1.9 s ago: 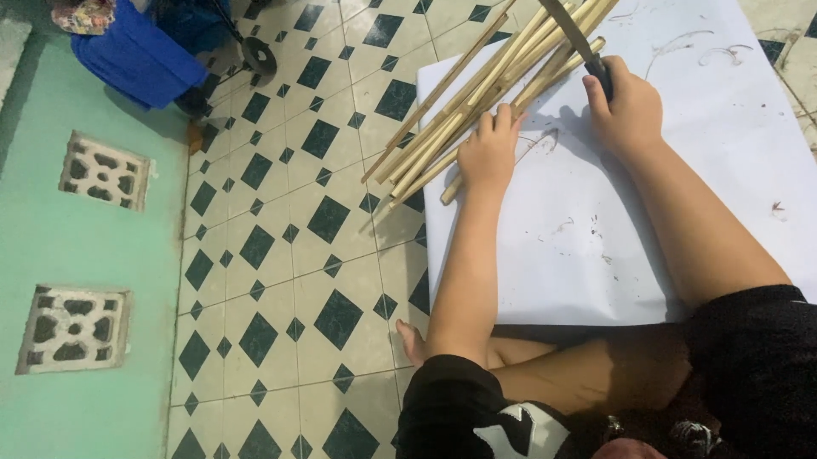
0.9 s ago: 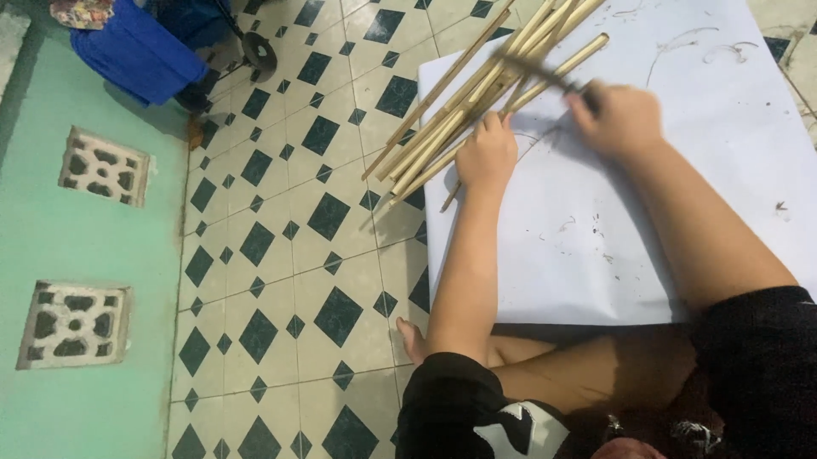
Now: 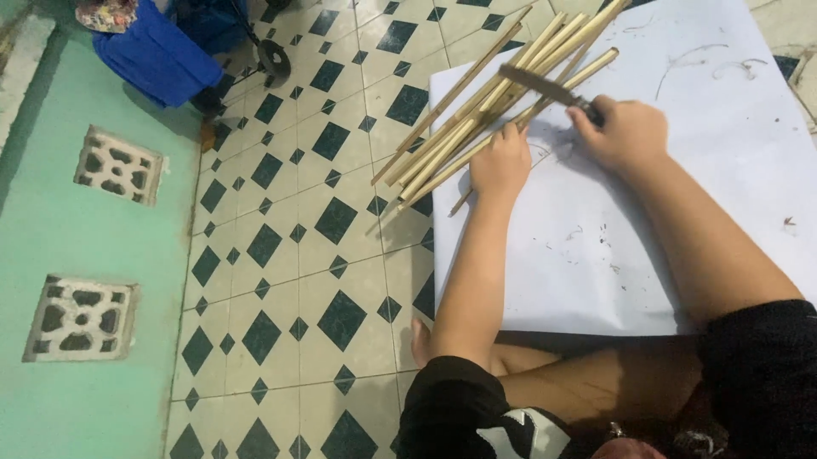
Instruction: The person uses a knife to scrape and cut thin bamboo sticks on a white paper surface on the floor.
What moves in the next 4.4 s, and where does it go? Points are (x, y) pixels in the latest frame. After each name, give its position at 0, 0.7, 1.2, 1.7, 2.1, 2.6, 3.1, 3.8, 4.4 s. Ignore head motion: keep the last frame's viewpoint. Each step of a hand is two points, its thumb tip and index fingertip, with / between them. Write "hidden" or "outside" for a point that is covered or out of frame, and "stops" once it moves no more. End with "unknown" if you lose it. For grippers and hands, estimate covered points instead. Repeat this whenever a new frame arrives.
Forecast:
black-handled knife: (557, 92) (535, 115) (582, 67) (553, 90) (591, 48) (544, 97) (588, 54) (542, 106) (544, 103)
split bamboo stick: (537, 105) (545, 100) (546, 99) (549, 95) (551, 92) stops
right hand: (577, 113)/(598, 120) (555, 131)/(581, 133) (598, 92)/(620, 103) (573, 110)/(604, 113) (603, 83)/(623, 87) (567, 121)/(585, 95) (608, 100)/(620, 100) (581, 121)/(593, 112) (583, 130)/(596, 113)

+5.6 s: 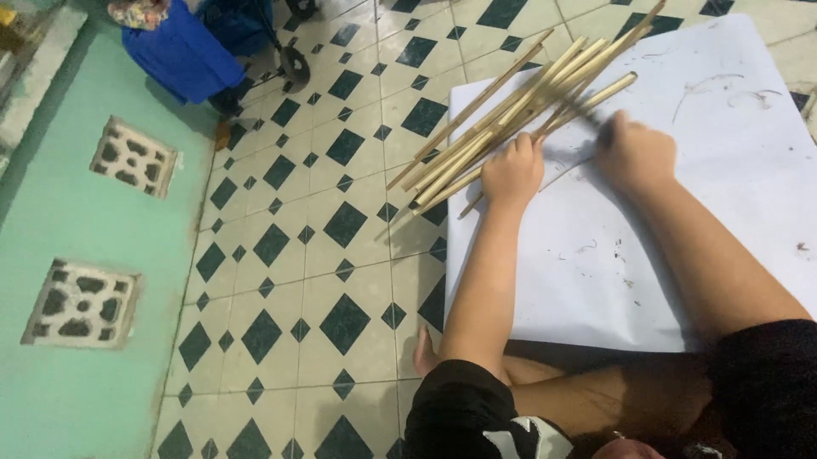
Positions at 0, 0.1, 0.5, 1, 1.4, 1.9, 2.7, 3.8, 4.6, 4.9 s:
black-handled knife: (578, 108) (570, 123) (614, 75) (555, 133) (594, 98) (567, 115) (627, 66) (562, 124) (622, 64) (621, 68)
right hand: (606, 137)/(620, 135) (610, 142)/(620, 136) (634, 121)/(650, 116) (593, 145)/(604, 132) (616, 134)/(632, 127) (598, 139)/(612, 137) (643, 114)/(658, 108) (594, 146)/(612, 120) (630, 121)/(647, 112) (631, 123)/(645, 114)

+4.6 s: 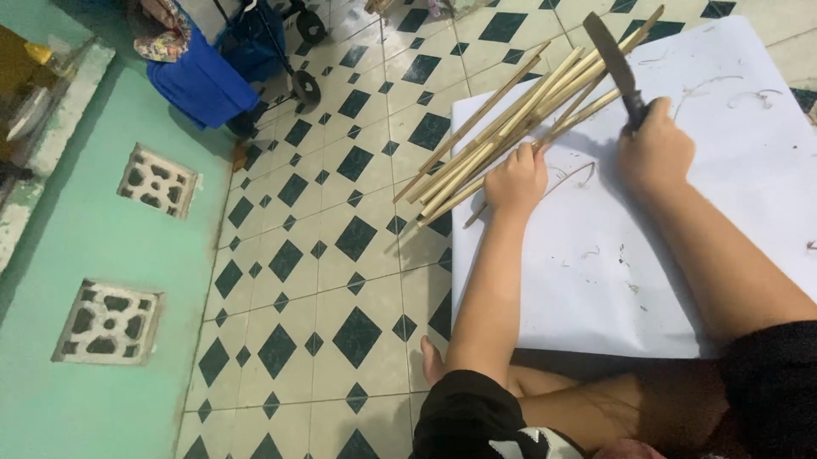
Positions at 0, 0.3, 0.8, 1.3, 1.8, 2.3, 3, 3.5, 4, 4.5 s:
black-handled knife: (622, 74) (622, 78) (571, 134) (587, 108) (625, 75) (548, 138) (582, 106) (564, 124) (657, 69) (703, 71)
split bamboo stick: (564, 117) (564, 120) (565, 120) (562, 120) (560, 119) (561, 120) (557, 126) (562, 128) (574, 137) (558, 132)
right hand: (633, 129)/(650, 119) (634, 131)/(647, 122) (608, 145)/(617, 140) (608, 143)/(619, 135) (640, 127)/(654, 121) (590, 163)/(594, 136) (604, 131)/(618, 135) (587, 146)/(611, 151) (667, 98)/(689, 114) (685, 103)/(700, 102)

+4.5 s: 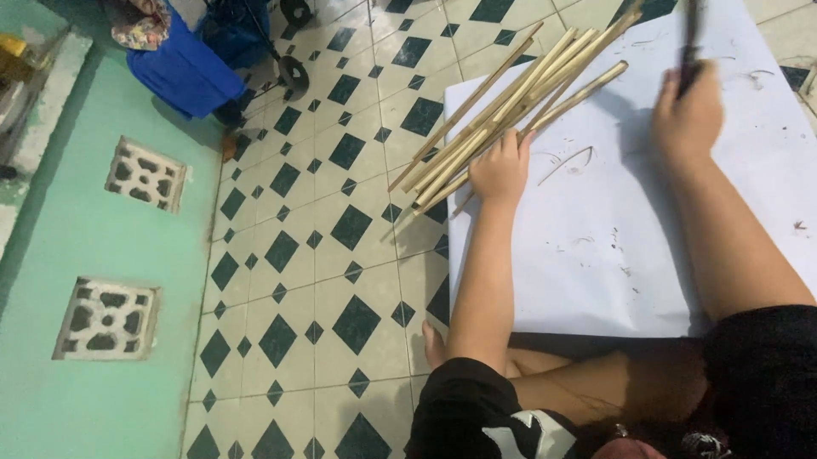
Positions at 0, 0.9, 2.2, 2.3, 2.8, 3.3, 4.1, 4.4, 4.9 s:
black-handled knife: (691, 38) (600, 85) (597, 130) (596, 129) (577, 148) (574, 154) (569, 149) (583, 125) (569, 136)
split bamboo stick: (545, 108) (541, 134) (588, 131) (581, 136) (568, 140) (565, 137) (543, 140) stops
left hand: (526, 132)/(510, 137) (499, 155)/(499, 151) (546, 170)/(537, 180) (554, 166)/(542, 176) (540, 168)/(530, 177) (538, 169)/(530, 175) (516, 171)/(512, 169) (520, 170)/(515, 179) (527, 172)/(514, 183)
right hand: (672, 73)/(687, 71) (605, 124)/(623, 114) (614, 163)/(631, 151) (618, 160)/(630, 154) (602, 172)/(614, 167) (602, 173)/(613, 165) (594, 172)/(605, 162) (606, 156)/(617, 150) (595, 164)/(609, 155)

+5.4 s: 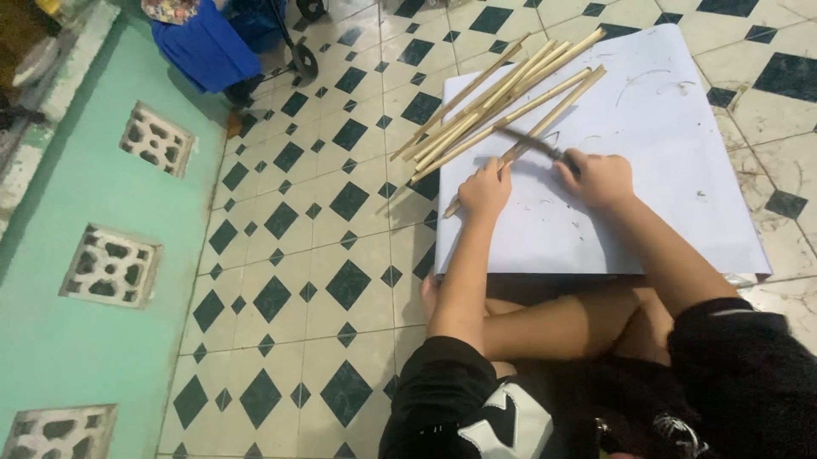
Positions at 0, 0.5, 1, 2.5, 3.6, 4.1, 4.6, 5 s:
black-handled knife: (537, 145) (528, 157) (541, 142) (559, 112) (526, 155) stops
right hand: (561, 168)/(570, 159) (555, 172)/(561, 166) (563, 162)/(573, 157) (575, 143)/(584, 136) (551, 169)/(556, 160) (555, 169)/(561, 159) (545, 177)/(552, 166) (548, 173)/(556, 165)

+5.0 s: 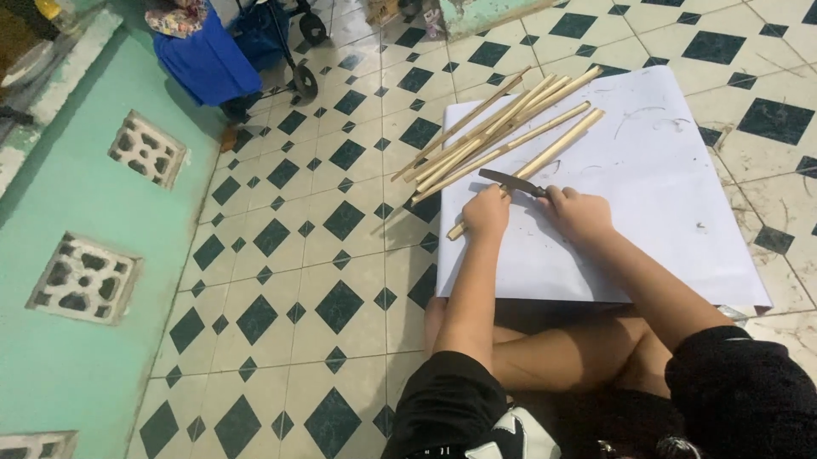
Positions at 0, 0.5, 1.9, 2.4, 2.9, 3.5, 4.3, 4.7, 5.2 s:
black-handled knife: (522, 185) (557, 154) (566, 167) (573, 159) (572, 166) (605, 148) (633, 147) (651, 128) (643, 131)
right hand: (545, 201)/(552, 195) (579, 174)/(587, 173) (587, 193)/(599, 191) (599, 186)/(613, 183) (593, 181)/(618, 187) (616, 168)/(641, 184) (632, 168)/(658, 182) (647, 165)/(667, 175) (644, 167)/(664, 176)

